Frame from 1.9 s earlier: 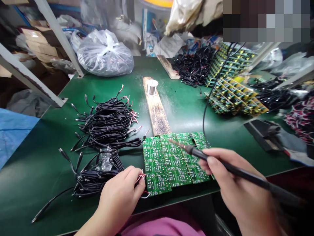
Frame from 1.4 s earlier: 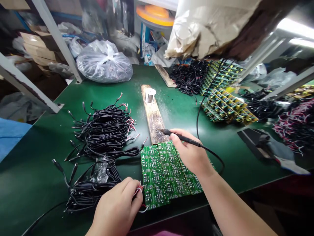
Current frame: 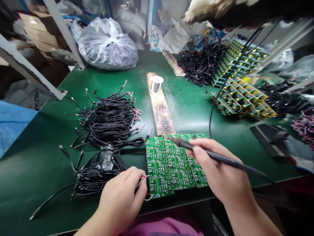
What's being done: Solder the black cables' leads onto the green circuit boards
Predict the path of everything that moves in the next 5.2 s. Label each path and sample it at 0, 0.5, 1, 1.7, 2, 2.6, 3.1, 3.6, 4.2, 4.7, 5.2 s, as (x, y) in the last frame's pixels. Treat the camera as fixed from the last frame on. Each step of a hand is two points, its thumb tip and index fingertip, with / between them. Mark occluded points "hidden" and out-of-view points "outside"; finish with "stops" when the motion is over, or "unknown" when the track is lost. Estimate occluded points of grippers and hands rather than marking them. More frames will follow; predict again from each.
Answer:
black soldering iron: (211, 155) (208, 207) (211, 209) (212, 207) (214, 209) (216, 213) (221, 218) (220, 211) (218, 201) (213, 205) (213, 206)
right hand: (196, 148)/(190, 145) (202, 203)/(195, 197) (200, 201)/(192, 195) (205, 204)/(199, 194) unknown

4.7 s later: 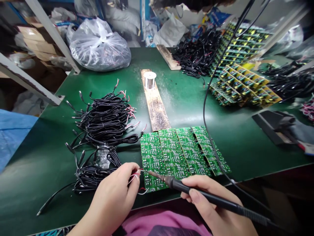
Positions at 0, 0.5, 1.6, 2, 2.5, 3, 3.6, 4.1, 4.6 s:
left hand: (136, 173)/(138, 173) (136, 172)/(138, 174) (139, 173)/(141, 174) (138, 176)/(140, 177) (136, 177)/(141, 178) (136, 177)/(140, 178) (137, 177)/(140, 178) (137, 176)/(140, 179) (137, 174)/(139, 175)
right hand: (192, 192)/(185, 185) (188, 191)/(182, 184) (193, 192)/(188, 183) (191, 187)/(183, 183) (189, 181)/(181, 181) (190, 188)/(183, 181) (192, 189)/(187, 182) (196, 191)/(188, 178) (196, 190)/(188, 179)

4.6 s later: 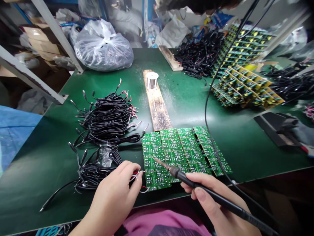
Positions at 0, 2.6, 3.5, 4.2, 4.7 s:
black soldering iron: (209, 193) (209, 199) (185, 117) (183, 116) (197, 146)
black cable with red and white leads: hidden (96, 171) (91, 169) stops
left hand: (139, 173)/(140, 174) (137, 168)/(139, 168) (134, 153)/(140, 148) (134, 155)/(140, 152) (136, 152)/(141, 153)
right hand: (197, 189)/(189, 178) (201, 195)/(194, 185) (171, 114)/(167, 112) (170, 112)/(167, 111) (186, 144)/(180, 136)

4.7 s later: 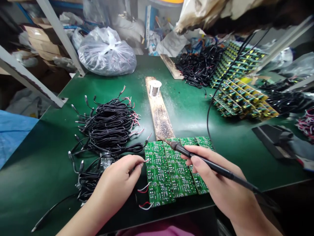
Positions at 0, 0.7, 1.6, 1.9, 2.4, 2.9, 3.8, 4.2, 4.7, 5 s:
black soldering iron: (206, 163) (206, 197) (201, 193) (211, 143) (189, 132) (190, 133) (205, 180) (207, 182) (209, 180) (213, 182)
left hand: (140, 164)/(145, 164) (141, 167)/(141, 171) (140, 167)/(141, 171) (140, 168)/(140, 173) (140, 166)/(141, 173) (140, 167)/(141, 172) (144, 170)/(144, 173) stops
right hand: (194, 159)/(187, 150) (193, 189)/(184, 183) (193, 189)/(185, 183) (195, 139)/(189, 135) (178, 131)/(174, 127) (178, 131)/(174, 128) (192, 172)/(184, 171) (192, 176)/(184, 172) (198, 173)/(190, 171) (202, 174)/(194, 172)

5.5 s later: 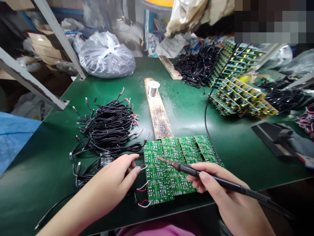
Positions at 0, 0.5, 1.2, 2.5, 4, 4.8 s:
black soldering iron: (211, 178) (205, 172) (199, 169) (196, 158) (186, 131) (182, 167)
left hand: (138, 167)/(140, 156) (136, 147)/(139, 152) (139, 151)/(140, 155) (140, 151)/(139, 156) (143, 150)/(145, 152) (145, 153)/(145, 156)
right hand: (200, 172)/(192, 169) (196, 164)/(189, 163) (190, 162)/(183, 160) (187, 154)/(182, 149) (176, 128)/(174, 125) (172, 165)/(168, 154)

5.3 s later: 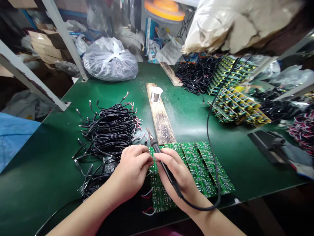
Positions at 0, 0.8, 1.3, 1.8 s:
black soldering iron: (165, 167) (182, 169) (203, 174) (201, 173)
left hand: (151, 160)/(152, 165) (148, 156)/(146, 159) stops
right hand: (162, 165)/(153, 155) (172, 165)/(169, 154) (190, 168)/(183, 164) (186, 168)/(179, 165)

